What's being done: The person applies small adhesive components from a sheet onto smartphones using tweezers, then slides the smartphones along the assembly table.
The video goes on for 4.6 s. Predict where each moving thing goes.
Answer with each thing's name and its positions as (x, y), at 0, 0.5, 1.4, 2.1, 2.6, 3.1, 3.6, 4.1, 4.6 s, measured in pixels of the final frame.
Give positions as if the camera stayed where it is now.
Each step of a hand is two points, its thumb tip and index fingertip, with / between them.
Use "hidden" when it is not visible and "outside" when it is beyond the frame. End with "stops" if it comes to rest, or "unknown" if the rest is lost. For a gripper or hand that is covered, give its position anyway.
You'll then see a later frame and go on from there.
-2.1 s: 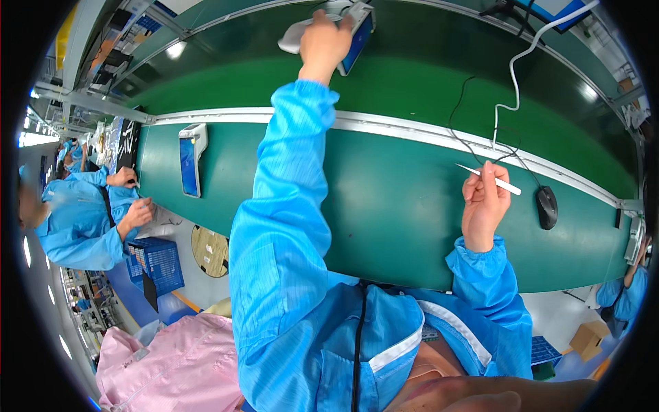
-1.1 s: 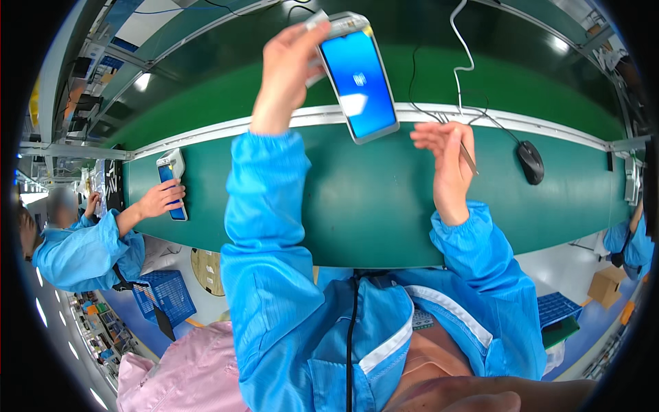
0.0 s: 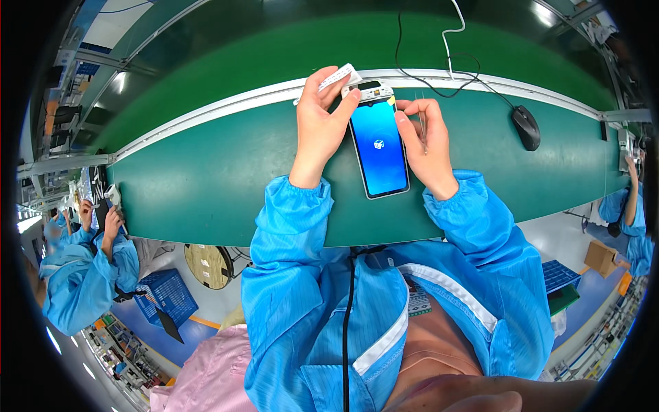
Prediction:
white handheld smartphone terminal: (377, 139) (382, 144) (382, 144) (382, 144) (374, 146) (372, 156) stops
white sticker sheet: (335, 80) (334, 87) (345, 89) (350, 89) (322, 80) (332, 82) stops
metal tweezers: (423, 126) (433, 116) (431, 118) (434, 112) (418, 101) stops
left hand: (352, 90)/(337, 68) (364, 104)/(351, 81) (380, 118)/(360, 89) (381, 120)/(362, 90) (345, 93)/(336, 76) (349, 102)/(342, 78) (351, 101)/(344, 79) stops
right hand: (402, 116)/(409, 111) (434, 108)/(418, 83) (414, 113)/(414, 107) (422, 104)/(419, 99) (413, 91)/(413, 94) (401, 97)/(404, 101) stops

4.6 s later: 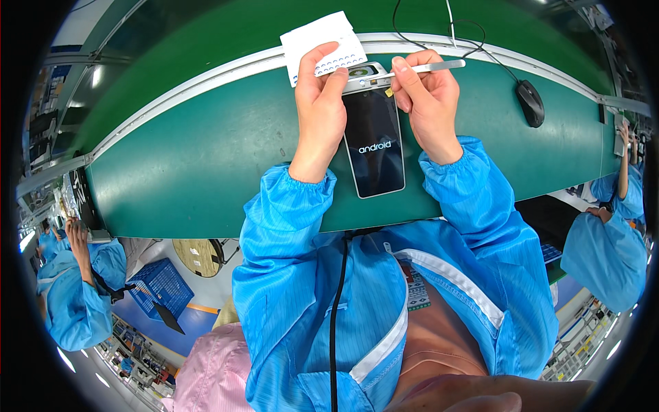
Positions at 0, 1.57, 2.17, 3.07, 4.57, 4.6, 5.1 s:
white handheld smartphone terminal: (372, 132) (371, 130) (372, 130) (374, 130) (117, 187) stops
white sticker sheet: (322, 47) (322, 47) (322, 47) (312, 51) (100, 125) (106, 107) (347, 37)
metal tweezers: (417, 69) (417, 65) (417, 65) (430, 67) (445, 71) (446, 72) (411, 82)
left hand: (343, 69)/(338, 45) (344, 69)/(340, 45) (343, 69)/(338, 43) (357, 81)/(338, 48) (135, 119)/(110, 109) (145, 106)/(122, 96) (380, 67)/(369, 53)
right hand: (398, 63)/(403, 69) (397, 59)/(402, 67) (396, 61)/(402, 67) (420, 57)/(419, 64) (442, 56)/(438, 62) (441, 58)/(436, 63) (395, 80)/(406, 44)

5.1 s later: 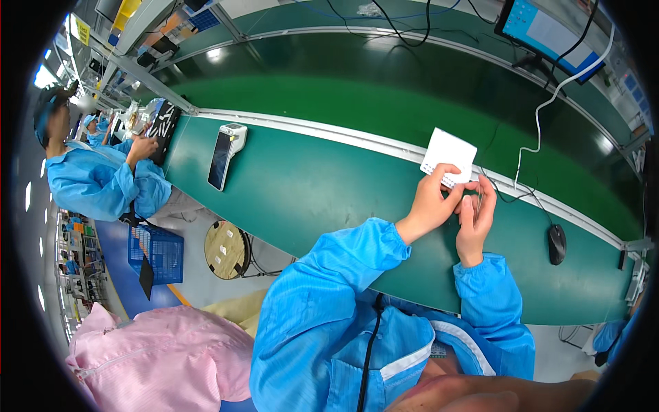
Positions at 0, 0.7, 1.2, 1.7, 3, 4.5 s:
white sticker sheet: (449, 158) (438, 155) (439, 156) (438, 156) (424, 153) (461, 157)
metal tweezers: (477, 204) (474, 197) (469, 209) (466, 208) (449, 202) hidden
left hand: (461, 187)/(458, 174) (452, 180)/(441, 159) (452, 181)/(443, 161) (452, 180)/(443, 163) (438, 180)/(431, 163) (481, 186)/(471, 169)
right hand: (467, 199)/(483, 176) (449, 209)/(483, 171) (465, 200)/(468, 199) (459, 198)/(464, 197) (451, 198)/(453, 195) (486, 188)/(487, 172)

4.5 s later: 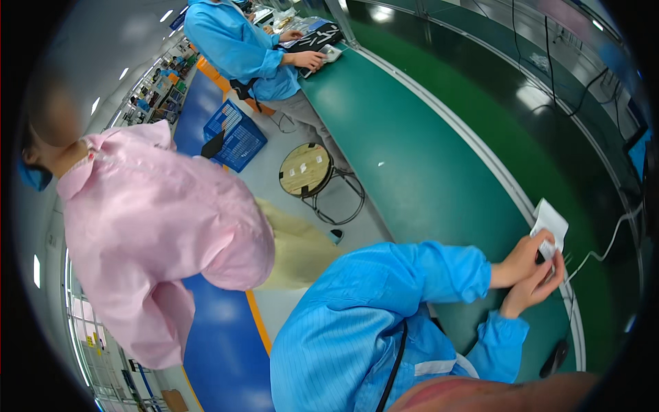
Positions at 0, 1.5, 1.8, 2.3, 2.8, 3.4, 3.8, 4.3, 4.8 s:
white sticker sheet: (549, 226) (551, 248) (554, 247) (552, 233) (558, 230) (557, 226) (557, 230) (553, 244) (549, 242)
metal tweezers: hidden (548, 301) (552, 299) (560, 279) (559, 275) (559, 270) (559, 267) (551, 290) (553, 297)
left hand: (547, 261)/(549, 241) (550, 281)/(551, 269) (553, 278)/(548, 268) (555, 266)/(548, 257) (554, 265)/(549, 259) (551, 263)/(550, 256) (552, 265)/(553, 258) (551, 277)/(549, 272) (548, 277)/(550, 268)
right hand: (550, 263)/(558, 253) (558, 285)/(562, 276) (560, 282)/(562, 274) (563, 267)/(567, 261) (564, 257)/(568, 251) (563, 254)/(568, 248) (561, 258)/(566, 253) (556, 276)/(561, 270) (558, 284)/(563, 279)

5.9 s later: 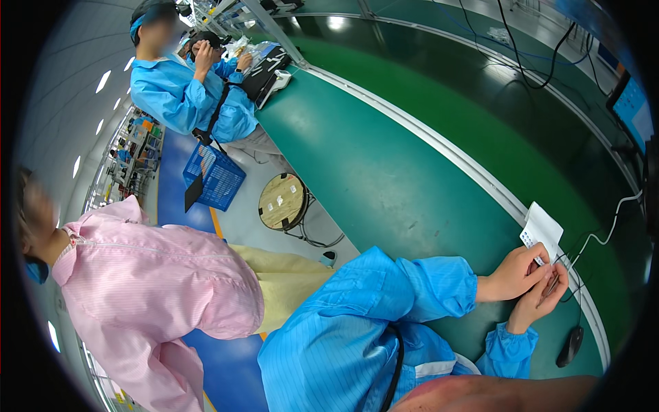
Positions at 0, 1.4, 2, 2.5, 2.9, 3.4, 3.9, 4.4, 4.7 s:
white sticker sheet: (542, 232) (552, 240) (542, 235) (540, 227) (538, 227) (536, 221) stops
metal tweezers: (549, 289) (552, 297) (537, 281) (538, 279) (540, 284) (531, 286) stops
left hand: (546, 268)/(544, 262) (548, 270)/(546, 269) (533, 254)/(530, 258) (531, 255)/(535, 246) (534, 258)/(540, 247) (537, 251)/(540, 238) stops
right hand: (551, 273)/(558, 265) (550, 278)/(558, 271) (535, 267)/(544, 261) (538, 268)/(546, 264) (537, 269)/(546, 264) (533, 283)/(536, 276) stops

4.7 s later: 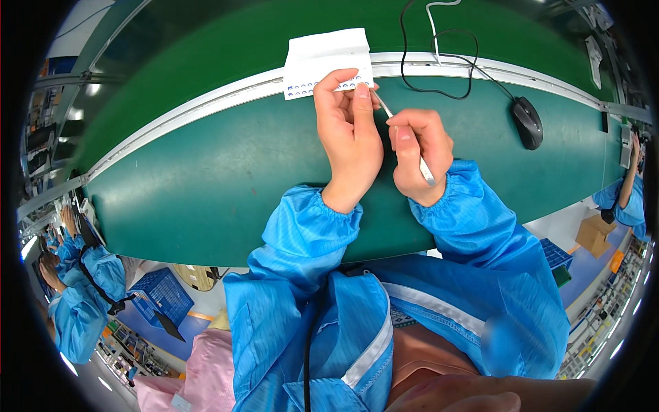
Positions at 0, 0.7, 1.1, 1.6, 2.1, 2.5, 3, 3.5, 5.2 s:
white sticker sheet: (327, 63) (325, 61) (327, 60) (326, 59) (326, 61) (328, 62) (328, 59) (326, 61) (314, 52)
metal tweezers: (404, 136) (412, 137) (418, 130) (416, 126) (415, 127) (416, 127) (416, 123) (417, 119) (398, 95)
left hand: (366, 87)/(352, 71) (370, 87)/(357, 69) (372, 86)/(362, 71) (371, 87)/(362, 72) (371, 86)/(362, 72) (372, 87)/(363, 72) (374, 88)/(364, 71) (372, 86)/(363, 72) (356, 59)/(349, 54)
right hand: (401, 125)/(395, 118) (406, 121)/(402, 113) (415, 118)/(407, 111) (415, 115)/(406, 109) (414, 115)/(405, 110) (416, 116)/(407, 110) (418, 113)/(408, 108) (418, 113)/(409, 105) (409, 105)/(406, 87)

